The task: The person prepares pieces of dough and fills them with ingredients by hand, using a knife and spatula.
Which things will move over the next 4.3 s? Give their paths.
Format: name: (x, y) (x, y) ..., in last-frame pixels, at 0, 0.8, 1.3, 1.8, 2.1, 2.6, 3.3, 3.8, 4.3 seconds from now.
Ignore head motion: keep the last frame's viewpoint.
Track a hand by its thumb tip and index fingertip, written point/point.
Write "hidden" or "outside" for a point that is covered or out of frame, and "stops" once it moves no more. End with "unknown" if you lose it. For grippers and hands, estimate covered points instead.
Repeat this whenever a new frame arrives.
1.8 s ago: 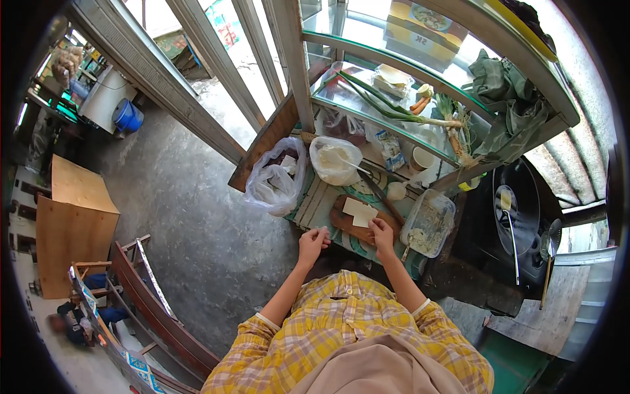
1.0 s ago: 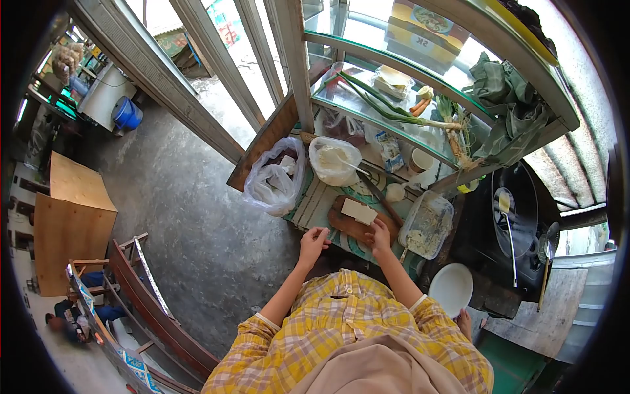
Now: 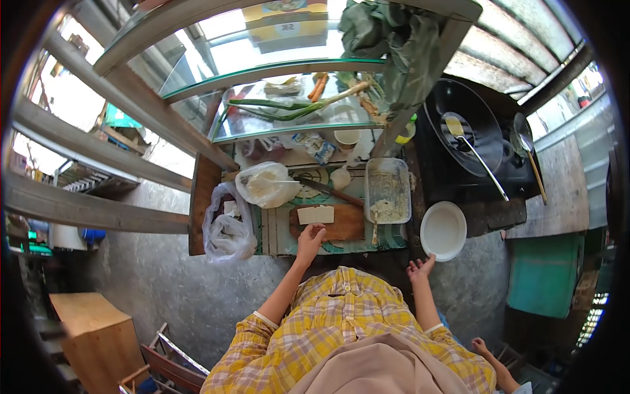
white round plate: (443, 231) (443, 231) (318, 229) (316, 205) (277, 131) (259, 62) (261, 57) stops
left hand: (324, 230)/(323, 227) (325, 223)/(326, 221) (268, 220)/(279, 220) (258, 203)/(260, 197) (259, 213)/(259, 208) (263, 216)/(264, 211) (275, 216)/(276, 214) (319, 226)/(315, 217) (348, 202)/(345, 193)
right hand: (429, 252)/(422, 256) (438, 262)/(433, 262) (357, 239)/(358, 246) (357, 222)/(354, 228) (340, 159)/(332, 159) (300, 66)/(295, 79) (309, 112)/(305, 130) (329, 253)/(331, 248) (362, 260)/(366, 254)

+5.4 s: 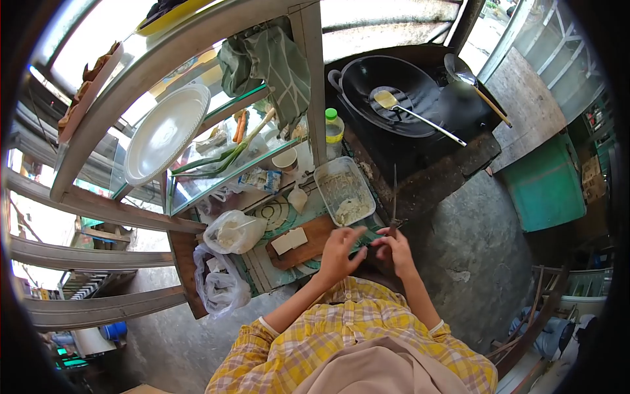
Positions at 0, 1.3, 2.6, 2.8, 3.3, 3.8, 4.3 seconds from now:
kitchen knife with brown handle: (395, 207) (360, 231) stops
left hand: (361, 249)/(359, 230) (329, 235)/(334, 240) (327, 235)/(333, 240) (328, 234)/(333, 240) (327, 234)/(332, 240) (328, 236)/(333, 242) (327, 241)/(330, 249)

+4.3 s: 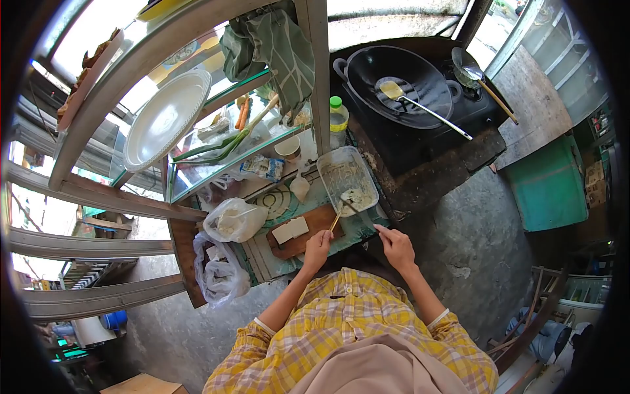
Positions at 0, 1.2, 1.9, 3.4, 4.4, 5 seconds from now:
left hand: (329, 231)/(331, 239) (323, 234)/(323, 241) (325, 234)/(328, 243) (320, 234)/(325, 243) (324, 234)/(321, 238) (326, 225)/(320, 228)

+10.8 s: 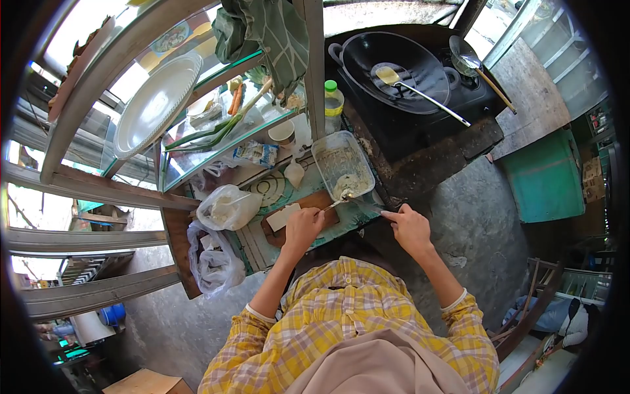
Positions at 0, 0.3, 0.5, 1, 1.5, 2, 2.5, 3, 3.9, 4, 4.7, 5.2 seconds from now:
right hand: (394, 224)/(386, 213) (392, 226)/(384, 215) (392, 225)/(383, 213) (391, 221)/(383, 210) (394, 218)/(386, 207) (383, 217)/(381, 207) (383, 222)/(380, 216) (392, 222)/(389, 207) (397, 230)/(393, 213) (393, 231)/(391, 214) (383, 237)/(380, 222) (379, 238)/(378, 223)

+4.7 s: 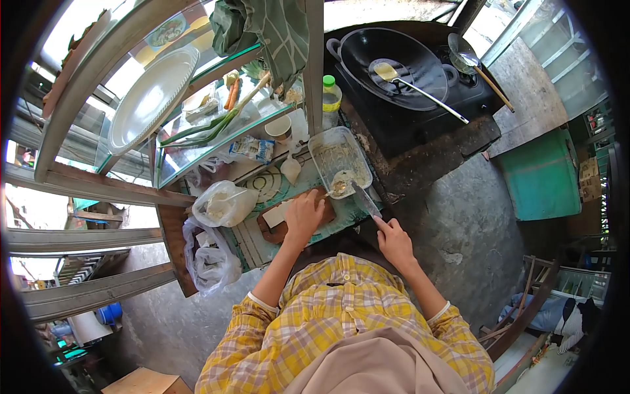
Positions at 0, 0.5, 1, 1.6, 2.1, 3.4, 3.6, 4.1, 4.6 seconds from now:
kitchen knife with brown handle: (371, 207) (371, 209) (373, 212) (381, 218) (364, 213) (384, 210) (377, 204) (307, 222) (282, 206)
left hand: (321, 201)/(316, 193) (347, 212)/(341, 219) (340, 193)/(349, 196) (341, 193)/(348, 195) (337, 193)/(345, 199) (335, 194)/(342, 198) (336, 195)/(343, 200) (295, 231)/(297, 232) (270, 247)/(271, 243)
right hand: (380, 233)/(377, 218) (377, 235)/(376, 219) (379, 239)/(378, 224) (390, 243)/(388, 228) (375, 226)/(369, 226) (395, 223)/(393, 215) (390, 221)/(382, 218) (331, 238)/(325, 227) (298, 209)/(292, 203)

